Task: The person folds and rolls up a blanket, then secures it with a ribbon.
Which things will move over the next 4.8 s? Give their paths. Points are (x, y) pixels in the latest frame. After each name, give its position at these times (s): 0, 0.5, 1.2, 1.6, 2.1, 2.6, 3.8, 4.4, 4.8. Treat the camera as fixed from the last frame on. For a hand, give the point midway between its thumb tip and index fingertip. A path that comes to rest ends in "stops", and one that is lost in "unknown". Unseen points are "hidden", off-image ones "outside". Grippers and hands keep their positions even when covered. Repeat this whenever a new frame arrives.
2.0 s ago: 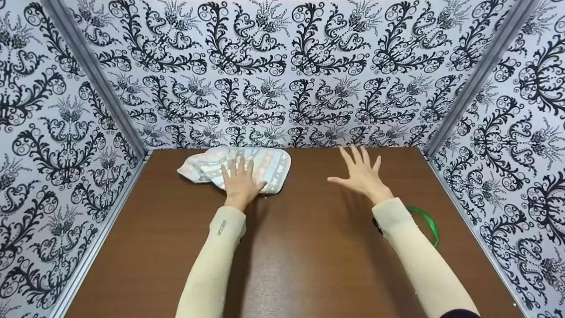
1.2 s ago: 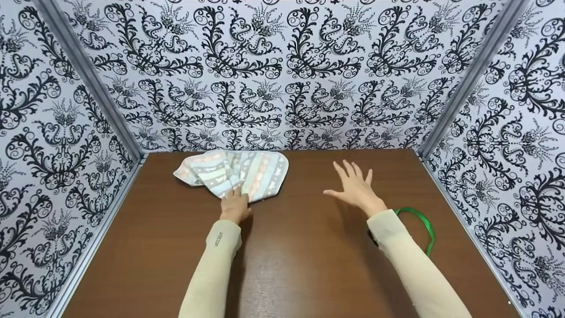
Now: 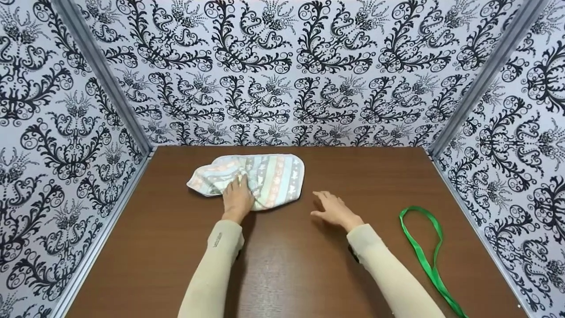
pastel striped blanket: (249, 178) (252, 179) (259, 184) (259, 184) (262, 184) (266, 182) (284, 187) (290, 185) (293, 184)
left hand: (250, 187) (257, 192) (233, 192) (212, 197) (208, 196) (224, 200) (288, 212) (282, 203) (268, 188)
right hand: (315, 204) (312, 208) (304, 211) (297, 214) (291, 220) (294, 217) (293, 222) (309, 210) (326, 194)

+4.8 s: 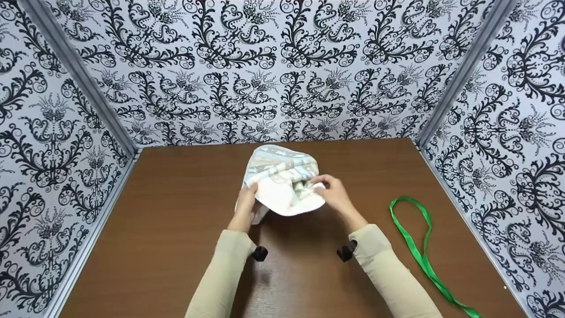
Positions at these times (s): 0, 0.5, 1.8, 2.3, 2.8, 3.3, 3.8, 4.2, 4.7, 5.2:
pastel striped blanket: (282, 180) (274, 173) (274, 188) (286, 204) stops
left hand: (258, 186) (241, 183) (202, 212) (204, 236) (214, 244) (232, 248) (219, 248) (213, 245) (215, 244) (218, 251)
right hand: (315, 188) (336, 169) (351, 158) (362, 193) (370, 208) (364, 225) (364, 253) (367, 251) (368, 244) (366, 235)

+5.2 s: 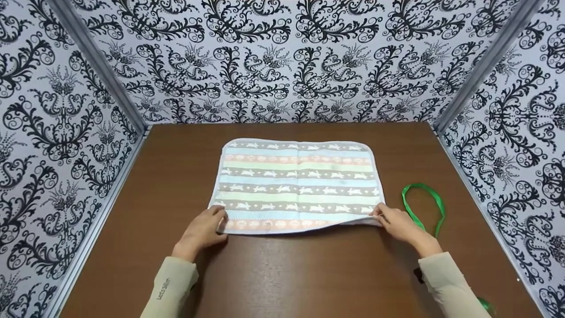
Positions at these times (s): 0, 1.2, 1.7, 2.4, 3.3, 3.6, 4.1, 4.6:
pastel striped blanket: (298, 187) (297, 188) (297, 187) (295, 190) (300, 208) stops
left hand: (226, 231) (217, 221) (221, 212) (213, 206) (210, 227) (213, 207) (222, 191) (220, 183)
right hand: (376, 221) (379, 233) (380, 220) (386, 213) (397, 212) (388, 186) (376, 184) (377, 183)

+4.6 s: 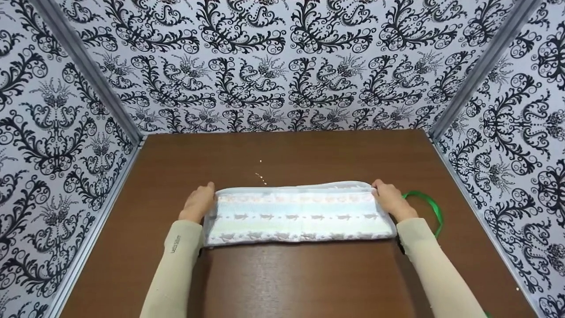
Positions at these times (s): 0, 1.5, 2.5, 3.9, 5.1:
pastel striped blanket: (298, 215) (297, 216) (296, 215) (294, 217) (296, 201)
left hand: (216, 195) (212, 196) (300, 223) (250, 225) (302, 229)
right hand: (374, 191) (372, 190) (307, 223) (352, 226) (352, 222)

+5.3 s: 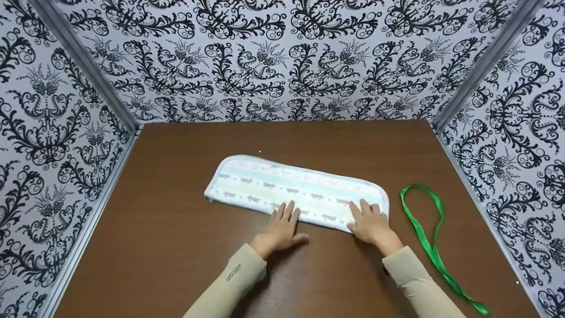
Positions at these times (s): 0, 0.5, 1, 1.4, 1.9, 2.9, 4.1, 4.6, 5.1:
pastel striped blanket: (297, 192) (307, 187) (310, 189) (312, 191) (314, 193) (309, 185) (315, 202) (315, 205) (320, 227)
left hand: (305, 224) (301, 204) (296, 199) (300, 212) (327, 259) (315, 228) (297, 201) (303, 225) (296, 227)
right hand: (351, 215) (350, 227) (342, 240) (353, 225) (359, 223) (363, 230) (353, 231) (346, 230) (341, 229)

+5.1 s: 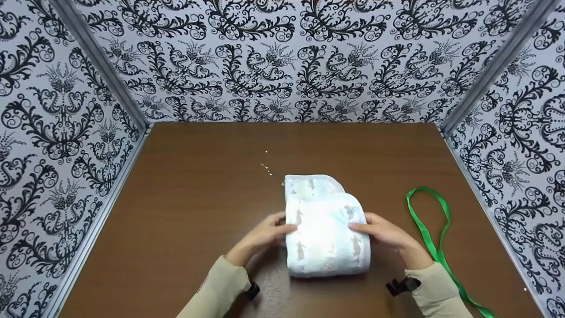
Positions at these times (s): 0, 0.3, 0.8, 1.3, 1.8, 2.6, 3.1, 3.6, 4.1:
pastel striped blanket: (325, 227) (323, 225) (322, 222) (320, 218) (321, 218) (317, 212) (316, 212) (316, 211) (315, 207)
left hand: (301, 226) (295, 212) (292, 203) (289, 197) (293, 194) (294, 195) (297, 254) (299, 246) (296, 240)
right hand: (346, 229) (346, 214) (343, 206) (342, 198) (339, 211) (302, 257) (339, 256) (339, 252) (340, 242)

